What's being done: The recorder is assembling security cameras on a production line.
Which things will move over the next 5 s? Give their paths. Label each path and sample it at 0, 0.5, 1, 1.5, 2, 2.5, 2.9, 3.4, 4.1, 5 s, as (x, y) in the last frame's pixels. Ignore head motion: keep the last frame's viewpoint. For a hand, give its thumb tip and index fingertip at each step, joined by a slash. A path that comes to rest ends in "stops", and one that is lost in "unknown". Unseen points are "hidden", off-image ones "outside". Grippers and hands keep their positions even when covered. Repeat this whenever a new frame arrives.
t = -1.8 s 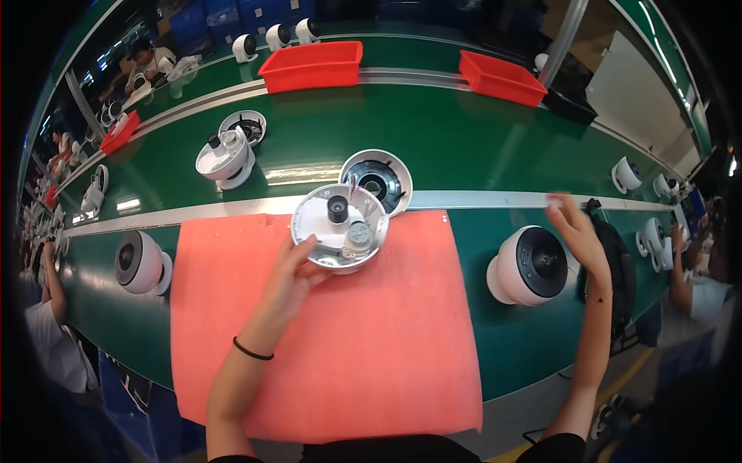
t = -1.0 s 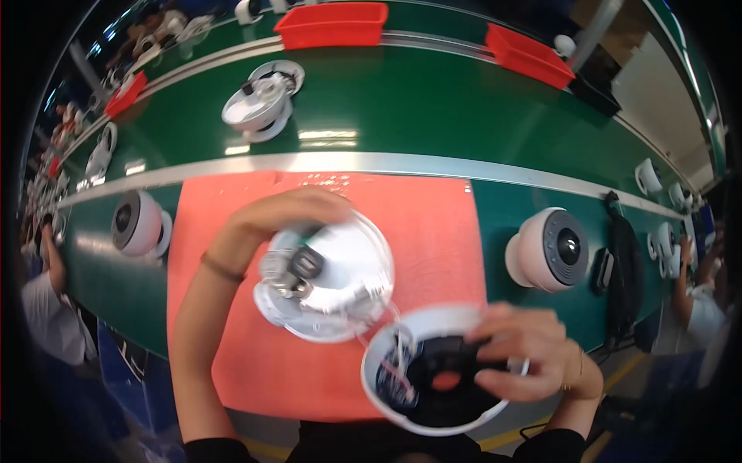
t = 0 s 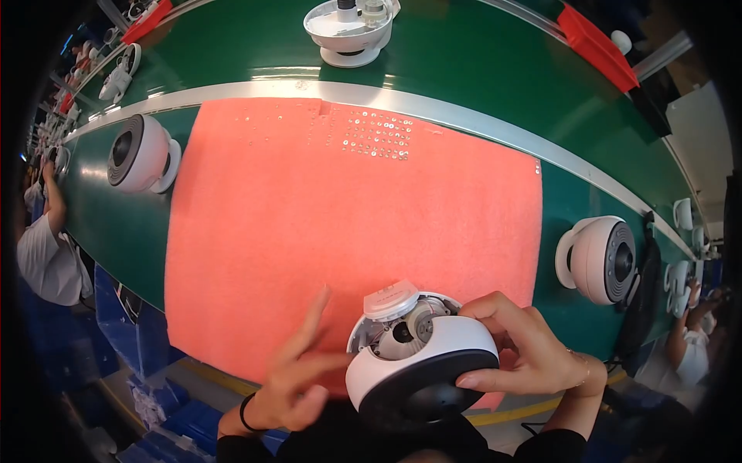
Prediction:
white dome security camera with black face: (420, 361) (418, 353) (421, 355) (419, 361) (429, 340) (461, 280) (433, 140) (436, 32) (447, 37) (369, 52)
left hand: (342, 398)/(352, 354) (376, 391)/(335, 362) (375, 390)/(336, 369) (381, 397)/(330, 377) (402, 417)/(393, 311) (427, 406)/(423, 242) (380, 188)/(401, 99) (283, 3)/outside outside (320, 23)/(371, 11)
right hand: (457, 392)/(460, 319) (457, 351)/(468, 306) (467, 339)/(481, 313) (448, 431)/(420, 411) (450, 410)/(475, 306) (456, 419)/(568, 245) (532, 263)/(554, 98) (531, 163)/(665, 52) (496, 95)/(577, 32) (392, 118)/outside

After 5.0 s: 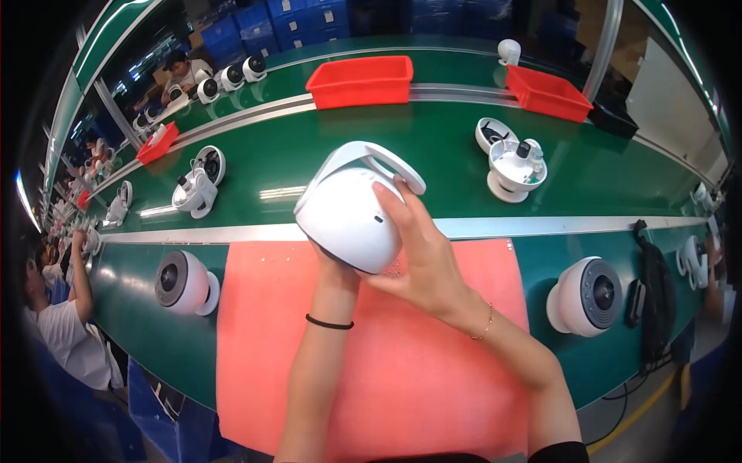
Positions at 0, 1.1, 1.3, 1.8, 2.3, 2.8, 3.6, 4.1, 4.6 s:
white dome security camera with black face: (354, 212) (328, 215) (274, 261) (246, 300) stops
white dome security camera with black face: (515, 164) (515, 164) (515, 164) (563, 167) (399, 347) (407, 365) (395, 381) (405, 377) (418, 359)
left hand: (317, 198)/(348, 179) (303, 199)/(333, 187) (239, 257)/(263, 239) (203, 314)/(232, 298) (337, 388)/(390, 398) (328, 420)/(369, 423) (335, 453)/(373, 414) outside/(398, 426) (414, 456)/(407, 416)
right hand: (370, 268)/(388, 182) (488, 163)/(473, 176) (535, 165)/(539, 181) (563, 188)/(565, 185) (458, 314)/(434, 299) (419, 414)/(420, 356) outside outside/(437, 448) (460, 456)/(461, 417)

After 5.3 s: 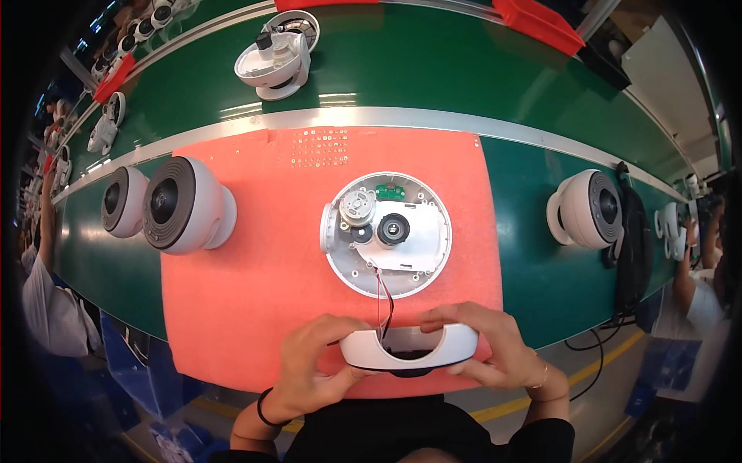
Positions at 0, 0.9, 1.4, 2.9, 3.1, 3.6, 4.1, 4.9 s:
white dome security camera with black face: (387, 238) (386, 229) (387, 235) (348, 297) (344, 294) (338, 299) (327, 332) (333, 326)
left hand: (371, 366)/(357, 327) (382, 362)/(356, 335) (372, 302)/(372, 273) (342, 358)/(308, 336) (346, 350)/(295, 350) (348, 348)/(301, 349) (339, 360)/(291, 359) (330, 352)/(324, 341)
right hand: (443, 367)/(433, 311) (438, 359)/(439, 321) (486, 306)/(473, 252) (383, 272)/(402, 255) (370, 262)/(408, 248) (376, 354)/(364, 294) (395, 311)/(385, 262) (395, 313)/(388, 257)

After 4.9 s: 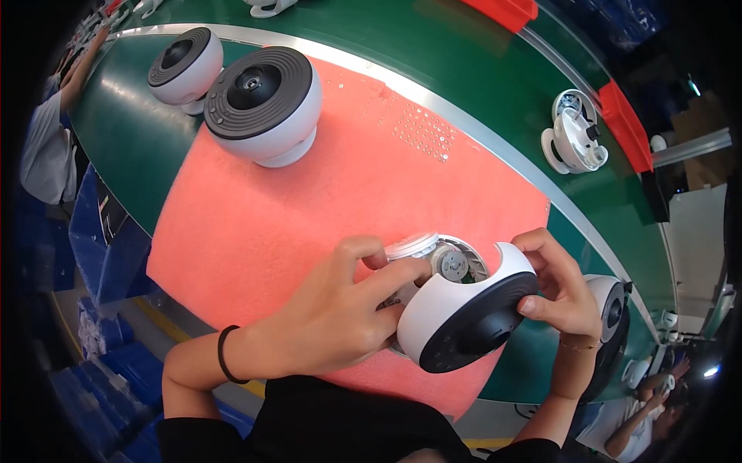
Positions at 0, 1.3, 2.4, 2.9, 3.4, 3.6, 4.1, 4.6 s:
white dome security camera with black face: (458, 301) (440, 292) (509, 275) (679, 168) (576, 81) (574, 83) (621, 122) (621, 122)
white dome security camera with black face: (576, 135) (576, 135) (576, 135) (576, 135) (576, 135) (691, 221) (723, 208) (510, 213)
left hand: (394, 324)/(401, 311) (400, 334)/(353, 313) (475, 344)/(472, 213) (570, 54)/(564, 57) (561, 41)/(542, 57) (564, 47)/(538, 58) (561, 76)/(546, 79) (418, 222)/(479, 270)
right hand: (513, 308)/(510, 254) (478, 279)/(486, 253) (506, 316)/(546, 219) (606, 219)/(675, 152) (646, 160)/(630, 157) (650, 201)/(636, 207) (660, 199)/(655, 193) (585, 259)/(562, 244)

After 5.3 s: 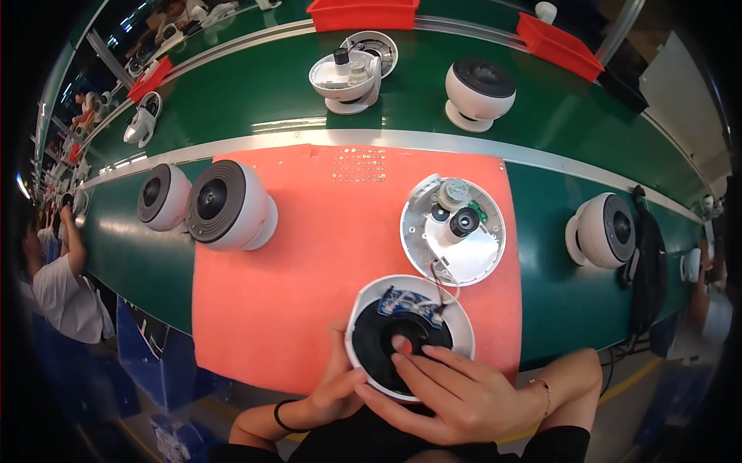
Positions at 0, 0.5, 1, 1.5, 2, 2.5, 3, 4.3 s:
white dome security camera with black face: (451, 235) (446, 252) (453, 297) (447, 321) (440, 319) (439, 302) (440, 302) (427, 70)
left hand: (364, 370)/(365, 313) (414, 280)/(448, 257) (406, 271)/(413, 267) (401, 305)/(393, 269) (420, 294)/(380, 270) (419, 288)/(380, 264) (424, 286)/(408, 259) (412, 47)/(425, 65)
right hand: (415, 397)/(372, 389) (512, 332)/(491, 297) (495, 236)/(482, 214) (488, 271)/(483, 247) (478, 264)/(494, 249) (466, 288)/(460, 256) (476, 271)/(469, 227) (456, 69)/(464, 75)

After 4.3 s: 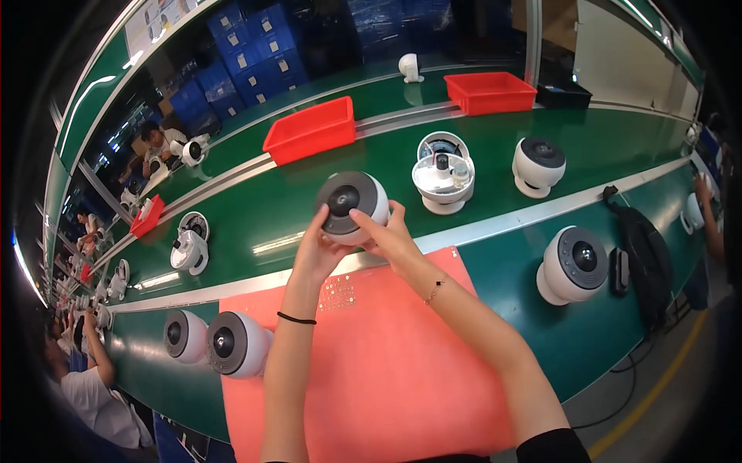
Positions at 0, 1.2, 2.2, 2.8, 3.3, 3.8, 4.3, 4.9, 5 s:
white dome security camera with black face: (351, 206) (429, 200) stops
white dome security camera with black face: (443, 177) (400, 342) (384, 339) (410, 381) (394, 377) (396, 384) (394, 384) (389, 381) (387, 383)
left hand: (319, 203)/(343, 206) (310, 374)/(361, 374) (340, 397)/(348, 376) (371, 421)/(376, 404) (373, 423)/(370, 395) (377, 419)/(355, 391) (377, 414)/(338, 409) stops
right hand: (353, 214)/(379, 201) (426, 304)/(408, 311) (411, 439)/(393, 437) (454, 396)/(452, 352) (423, 383)/(422, 354) (428, 399)/(430, 371) (422, 357)/(438, 356) (411, 426)/(394, 380) (407, 421)/(391, 371)

